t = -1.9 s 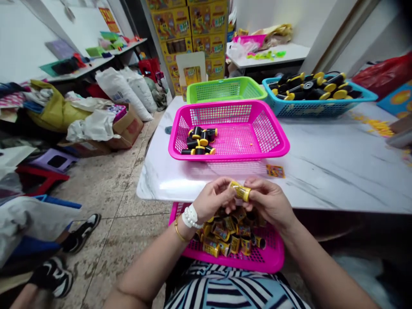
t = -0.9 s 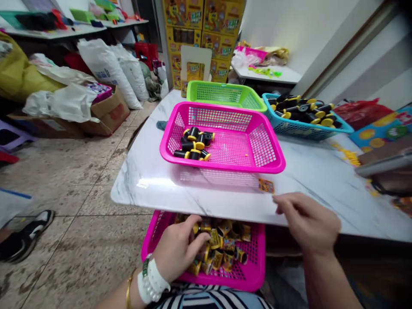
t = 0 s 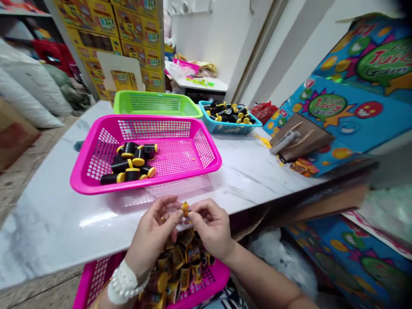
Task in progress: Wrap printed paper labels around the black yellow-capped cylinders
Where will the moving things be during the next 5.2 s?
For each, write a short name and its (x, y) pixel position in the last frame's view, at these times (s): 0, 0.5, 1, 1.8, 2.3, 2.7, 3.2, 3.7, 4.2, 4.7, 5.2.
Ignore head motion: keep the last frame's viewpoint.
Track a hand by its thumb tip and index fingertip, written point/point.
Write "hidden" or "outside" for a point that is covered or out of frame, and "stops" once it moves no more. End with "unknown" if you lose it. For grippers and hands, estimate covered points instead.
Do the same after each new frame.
yellow printed label: (185, 209) (182, 219) (181, 223) (160, 212) (165, 228) (159, 227) (159, 203) (167, 205) (170, 208) (167, 211) (170, 216)
black yellow-capped cylinder: hidden hidden hidden hidden hidden hidden (180, 175) (165, 208) (172, 209) (173, 215) (174, 218)
left hand: (185, 210)/(178, 204) (173, 220)/(170, 212) (157, 238)/(162, 234) (134, 227)/(139, 226) (151, 233)/(155, 230) (141, 227)/(151, 232) (148, 204)/(152, 209) (151, 206)/(154, 210) (154, 205)/(159, 215) (151, 210)/(158, 216) (153, 212)/(159, 218)
right hand: (187, 214)/(188, 217) (176, 217)/(181, 224) (173, 223)/(175, 237) (150, 225)/(153, 233) (106, 175)/(109, 174) (168, 147)/(170, 148) (183, 177)/(174, 178) (173, 215)/(160, 198) (175, 214)/(159, 199) (175, 216)/(163, 209) (175, 223)/(161, 205)

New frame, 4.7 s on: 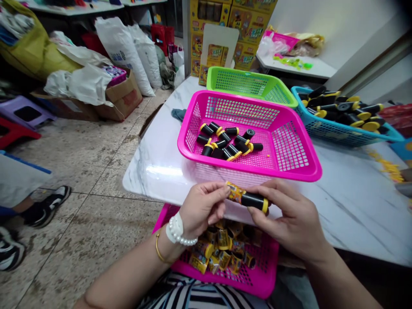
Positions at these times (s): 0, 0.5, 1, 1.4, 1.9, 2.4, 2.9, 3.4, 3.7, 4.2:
yellow printed label: (235, 192) (237, 198) (233, 203) (241, 201) (235, 203) (242, 209) (250, 216) (237, 216) (241, 228) (243, 240)
black yellow-capped cylinder: (254, 202) (253, 205) (249, 210) (257, 208) (250, 208) (249, 212) (253, 217) (243, 217) (244, 229) (245, 240)
left hand: (234, 187)/(233, 194) (237, 190)/(235, 196) (245, 220)/(239, 206) (258, 210)/(249, 207) (249, 209)/(244, 201) (252, 219)/(249, 205) (253, 227)/(258, 212) (252, 229)/(250, 217) (251, 241)/(245, 223) (254, 253)/(251, 238)
right hand: (254, 204)/(246, 191) (250, 209)/(244, 187) (247, 224)/(252, 200) (254, 220)/(266, 204) (257, 218)/(259, 204) (257, 221)/(261, 209) (254, 222)/(256, 213) (251, 222)/(254, 211) (253, 232)/(249, 213) (252, 240)/(250, 229)

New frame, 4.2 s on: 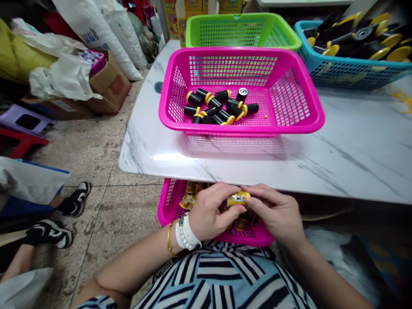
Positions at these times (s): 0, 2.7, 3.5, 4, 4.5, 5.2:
stack of printed labels: hidden (356, 151) (270, 174) (269, 178) (310, 194) (404, 148)
small stack of printed labels: hidden hidden hidden hidden (262, 178) (255, 172)
left hand: (247, 208)/(245, 197) (222, 202)/(228, 198) (277, 188)/(274, 171) (253, 179)/(264, 177) (260, 177)/(265, 178) (251, 171)/(250, 169)
right hand: (246, 198)/(244, 189) (344, 149)/(356, 139) (274, 172)/(264, 163) (259, 184)/(256, 164) (310, 188)/(287, 186) (298, 163)/(289, 152)

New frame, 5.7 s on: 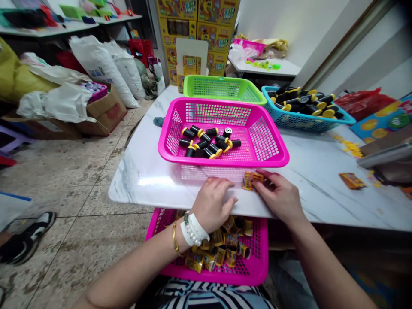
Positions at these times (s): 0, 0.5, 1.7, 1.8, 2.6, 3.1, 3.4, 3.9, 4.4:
yellow printed label: hidden hidden (247, 192) (254, 197) (233, 212) (227, 214) (219, 211) (214, 206) (212, 197)
black yellow-capped cylinder: (235, 143) (235, 143) (235, 143) (235, 143) (235, 143) (235, 143) (235, 143) (235, 144) (269, 186)
left hand: (234, 196)/(236, 187) (233, 204)/(234, 198) (244, 201)/(239, 194) (245, 202)/(239, 191) (224, 214)/(223, 213) (215, 213)/(209, 207) (218, 216)/(214, 220) (213, 203)/(215, 206) (212, 195)/(212, 198)
right hand: (256, 180)/(258, 172) (255, 193)/(252, 187) (253, 196)/(257, 203) (256, 205)/(260, 211) (239, 219)/(241, 235) (234, 218)/(235, 234) (224, 220)/(223, 232) (234, 149)/(233, 147) (264, 188)/(263, 168)

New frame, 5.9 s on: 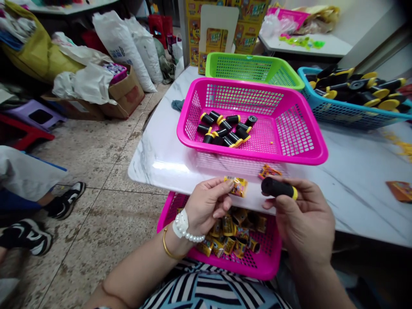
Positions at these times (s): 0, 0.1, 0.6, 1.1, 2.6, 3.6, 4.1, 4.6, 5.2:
yellow printed label: (237, 186) (239, 187) (240, 190) (244, 191) (249, 212) (241, 210) (240, 217) (239, 230) (233, 218)
black yellow-capped cylinder: (279, 189) (270, 189) (258, 197) (263, 201) (255, 216) (245, 210) (245, 220) (241, 232) (236, 218)
left hand: (239, 182)/(234, 191) (241, 182)/(236, 190) (241, 182)/(238, 193) (237, 184)/(232, 178) (255, 202)/(247, 209) (252, 221)/(256, 210) (250, 229)/(245, 217) (240, 216)/(236, 230) (244, 234)/(238, 209)
right hand: (271, 194)/(282, 184) (272, 194)/(276, 182) (254, 205)/(261, 191) (255, 209)/(263, 196) (260, 221)/(257, 207) (251, 213)/(248, 207) (252, 228)/(252, 217) (245, 235)/(244, 227) (244, 231)/(246, 217)

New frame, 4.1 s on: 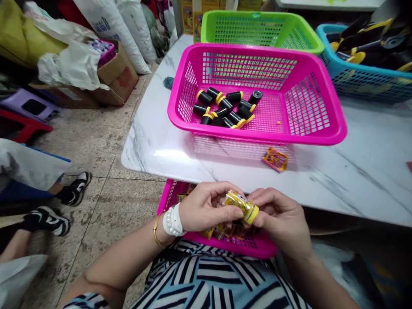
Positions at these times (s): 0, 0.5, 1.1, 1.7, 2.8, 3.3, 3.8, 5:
yellow printed label: (239, 204) (238, 218) (232, 205) (225, 211) (225, 217) (225, 216) (217, 216) hidden
black yellow-capped cylinder: (244, 209) (241, 219) (236, 206) (229, 211) (227, 219) (226, 218) (221, 217) hidden
left hand: (250, 217)/(244, 204) (239, 204)/(235, 217) (243, 222)/(237, 196) (236, 215)/(231, 201) (232, 216)/(224, 222) (226, 216)/(226, 222) (228, 232)/(227, 210) (233, 199)/(230, 187)
right hand: (252, 216)/(253, 204) (244, 223)/(243, 214) (244, 217)/(246, 204) (239, 222)/(238, 208) (234, 224)/(234, 219) (244, 225)/(242, 226) (255, 220)/(256, 201) (261, 185)/(257, 179)

